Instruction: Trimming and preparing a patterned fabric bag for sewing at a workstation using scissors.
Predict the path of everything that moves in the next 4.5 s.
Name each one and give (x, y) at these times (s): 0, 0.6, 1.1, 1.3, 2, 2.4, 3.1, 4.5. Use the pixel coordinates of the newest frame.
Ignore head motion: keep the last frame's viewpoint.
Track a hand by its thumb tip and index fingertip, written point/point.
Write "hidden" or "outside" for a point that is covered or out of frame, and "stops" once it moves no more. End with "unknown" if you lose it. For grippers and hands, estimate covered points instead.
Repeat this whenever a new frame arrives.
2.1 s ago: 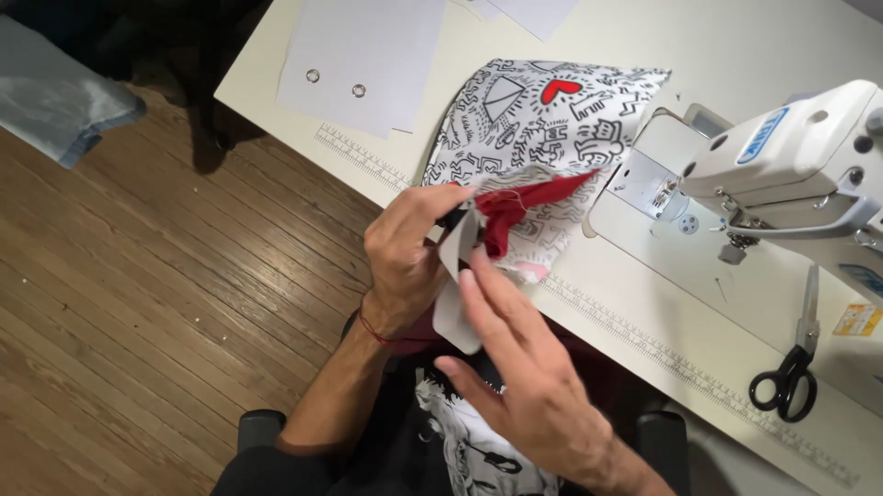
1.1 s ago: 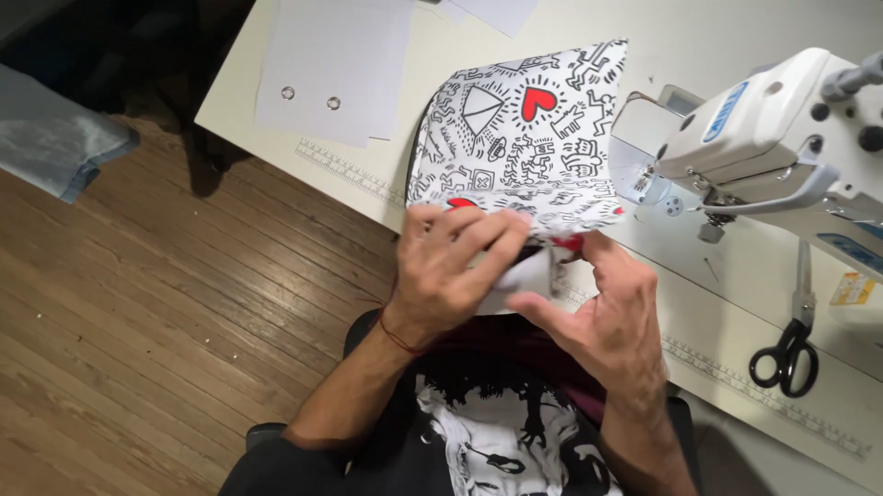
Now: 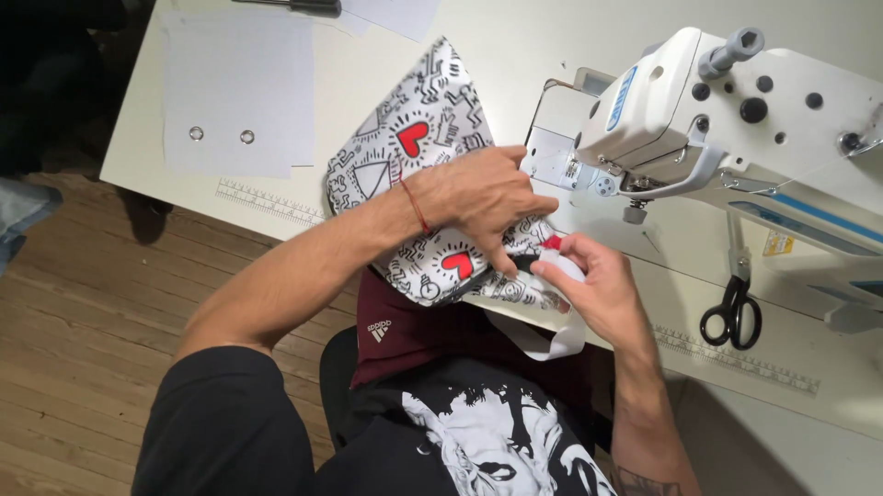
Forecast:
black-and-white patterned fabric bag with red hearts and white strap: (425, 179) (451, 156) (436, 130) (436, 124) (438, 121) (440, 121) (472, 93) (474, 97)
left hand: (511, 284)/(540, 216) (533, 258)/(549, 232) (514, 240)/(539, 213) (504, 236)/(530, 221) (506, 235)/(532, 218) (512, 232)/(542, 212) (528, 200)/(548, 178) (537, 196)/(553, 176)
right hand: (532, 268)/(544, 263) (550, 244)/(590, 221) (517, 267)/(528, 231) (570, 270)/(589, 235) (619, 206)/(660, 221) (514, 269)/(542, 221) (529, 246)/(565, 193) (525, 248)/(571, 196)

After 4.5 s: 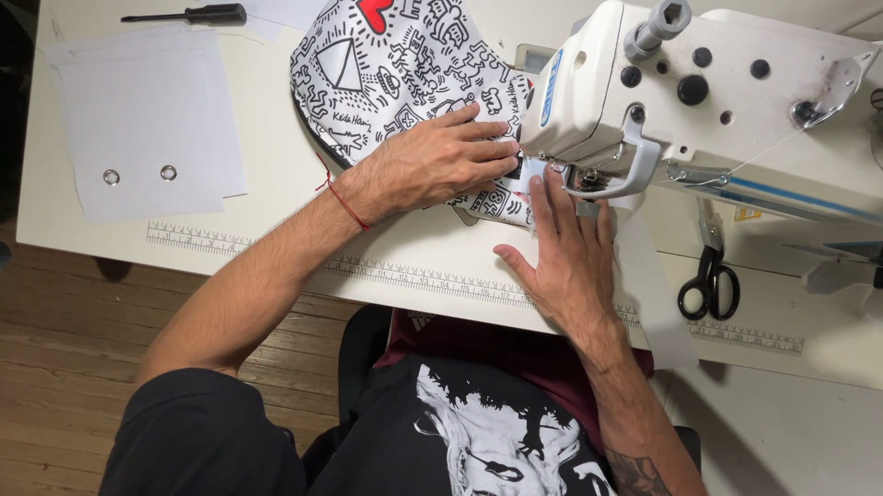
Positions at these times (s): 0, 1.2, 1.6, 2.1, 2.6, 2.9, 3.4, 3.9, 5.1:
left hand: (498, 188)/(512, 162) (525, 230)/(522, 174) (529, 233)/(525, 174) (525, 236)/(523, 176) (523, 236)/(524, 175) (524, 237)/(524, 175) (519, 241)/(516, 177) stops
right hand: (492, 247)/(534, 183) (536, 183)/(540, 148) (529, 182)/(560, 153) (529, 207)/(531, 176) (530, 205)/(534, 176) (529, 205)/(534, 175) (759, 274)/(782, 253) (766, 283)/(754, 261) (750, 295)/(798, 268)

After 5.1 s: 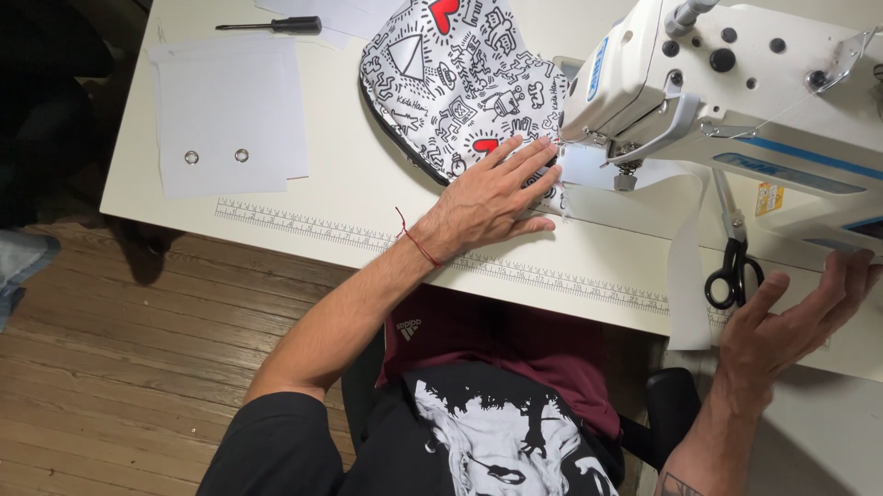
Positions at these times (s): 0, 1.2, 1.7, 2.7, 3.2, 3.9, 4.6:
left hand: (556, 230)/(556, 169) (555, 240)/(553, 194) (548, 188)/(540, 186) (511, 174)/(531, 166) (511, 195)/(545, 185) (533, 209)/(550, 182) (525, 203)/(551, 176)
right hand: (787, 275)/(833, 252) (786, 290)/(835, 267) (568, 238)/(598, 213) (537, 200)/(561, 197) (587, 203)/(589, 178) (576, 204)/(567, 172) (600, 211)/(593, 188)

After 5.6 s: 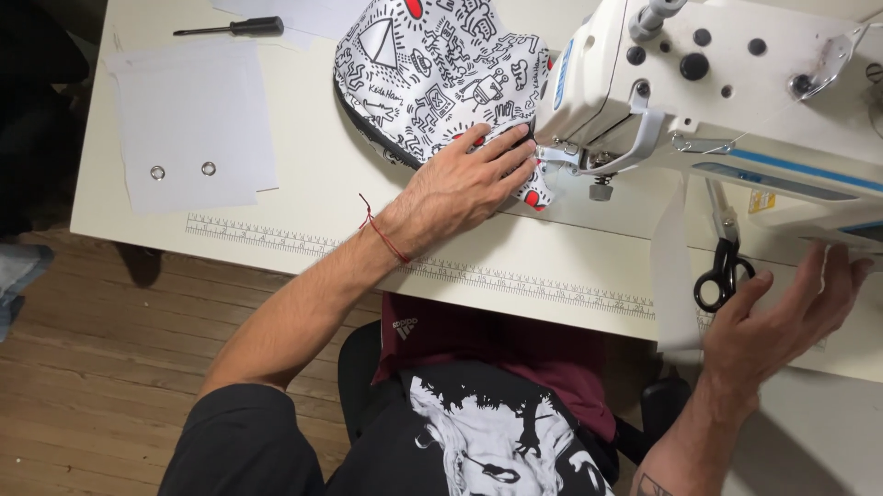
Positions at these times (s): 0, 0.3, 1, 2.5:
right hand: (774, 277)/(819, 248) (775, 286)/(831, 260) (769, 287)/(831, 265) (770, 293)/(801, 266)

